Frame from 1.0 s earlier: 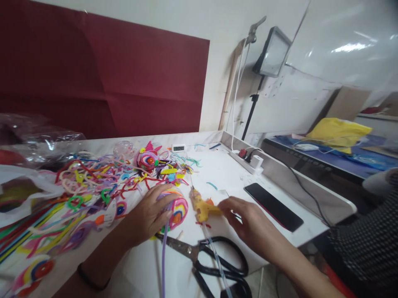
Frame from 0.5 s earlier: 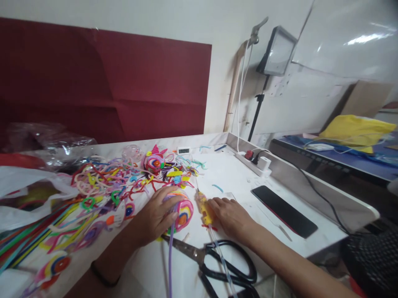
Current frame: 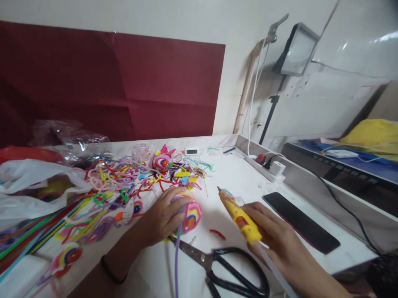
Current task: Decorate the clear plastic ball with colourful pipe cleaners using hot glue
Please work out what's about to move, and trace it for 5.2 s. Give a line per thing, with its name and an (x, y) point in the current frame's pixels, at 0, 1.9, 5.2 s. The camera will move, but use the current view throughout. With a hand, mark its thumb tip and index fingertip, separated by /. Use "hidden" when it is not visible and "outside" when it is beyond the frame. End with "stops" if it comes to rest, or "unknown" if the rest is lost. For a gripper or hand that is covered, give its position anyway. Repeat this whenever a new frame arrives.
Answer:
yellow hot glue gun: (243, 221) (211, 257) hidden
purple pipe cleaner: (177, 248) (173, 252) (175, 258)
right hand: (246, 233)/(233, 215) (216, 269)/(204, 250) unknown

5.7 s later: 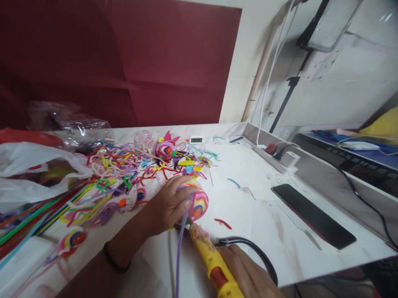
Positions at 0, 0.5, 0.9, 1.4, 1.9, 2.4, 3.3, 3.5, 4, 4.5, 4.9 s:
yellow hot glue gun: hidden (245, 244) (235, 218) (233, 211) (265, 229) stops
purple pipe cleaner: (180, 246) (186, 244) (188, 241) (186, 243) (187, 246) (192, 274) (190, 276) (190, 276) (189, 240) (189, 241) (189, 238)
left hand: (189, 201)/(199, 192) (190, 202)/(200, 193) (190, 203)/(200, 193) (187, 209)/(200, 192) (187, 210)/(200, 192) (187, 209)/(199, 192) (180, 214)/(199, 192) stops

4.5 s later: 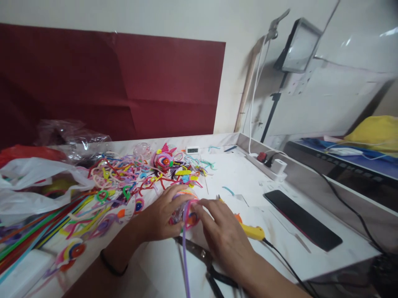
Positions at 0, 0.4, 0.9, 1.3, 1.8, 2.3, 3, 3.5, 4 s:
clear ball decorated with pipe cleaners: (185, 210) (184, 209) (185, 209) (185, 209) (185, 210) (185, 210) (186, 209) (186, 206) (185, 201)
purple pipe cleaner: (184, 247) (184, 243) (184, 243) (185, 243) (186, 246) (186, 244) (186, 241) (190, 244) (193, 235)
left hand: (179, 221)/(196, 200) (178, 222)/(195, 200) (178, 221)/(195, 199) (180, 221)/(194, 199) (182, 220)/(195, 198) (183, 220)/(195, 194) (182, 220)/(194, 195) (186, 210)/(191, 190) (186, 204)/(188, 186)
right hand: (206, 219)/(191, 207) (199, 212)/(186, 205) (202, 213)/(188, 204) (201, 213)/(188, 203) (203, 213)/(189, 204) (203, 215)/(188, 204) (205, 216)/(189, 202) (199, 206)/(188, 198) (199, 199)/(190, 198)

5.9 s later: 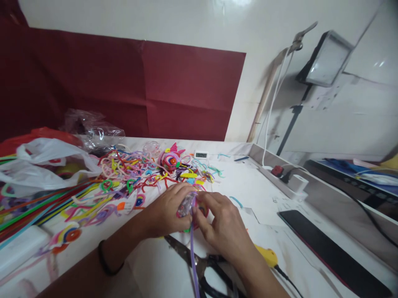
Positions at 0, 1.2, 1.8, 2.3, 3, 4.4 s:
left hand: (186, 216)/(198, 193) (188, 216)/(198, 191) (188, 215)/(194, 191) (188, 217)/(195, 191) (190, 216)/(193, 190) (180, 195)/(191, 188)

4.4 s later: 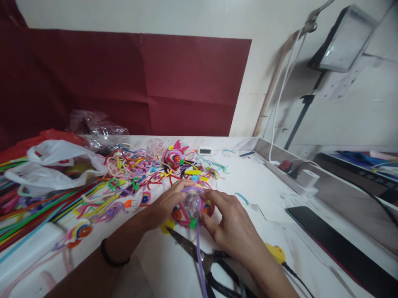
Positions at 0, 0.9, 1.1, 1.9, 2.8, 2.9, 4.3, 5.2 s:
purple pipe cleaner: (198, 247) (200, 248) (200, 250) (192, 239) (188, 212) (188, 211) (186, 209) (184, 205)
left hand: (184, 193)/(196, 186) (178, 185)/(182, 176) (185, 209)/(183, 217) (187, 242)/(194, 239) (182, 216)/(189, 219) (184, 216)/(189, 219) (180, 207)/(185, 208) (172, 191)/(176, 195)

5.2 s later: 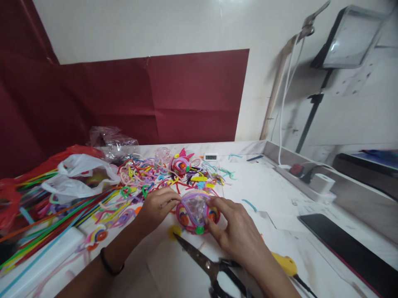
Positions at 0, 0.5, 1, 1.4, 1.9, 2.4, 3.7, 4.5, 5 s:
left hand: (177, 198)/(182, 202) (179, 205)/(184, 205) (187, 213)/(187, 207) (194, 215)/(187, 208) (196, 215)/(188, 201) (191, 216)/(192, 197) (190, 216)/(192, 193) (188, 216)/(190, 194) (187, 218)/(189, 194)

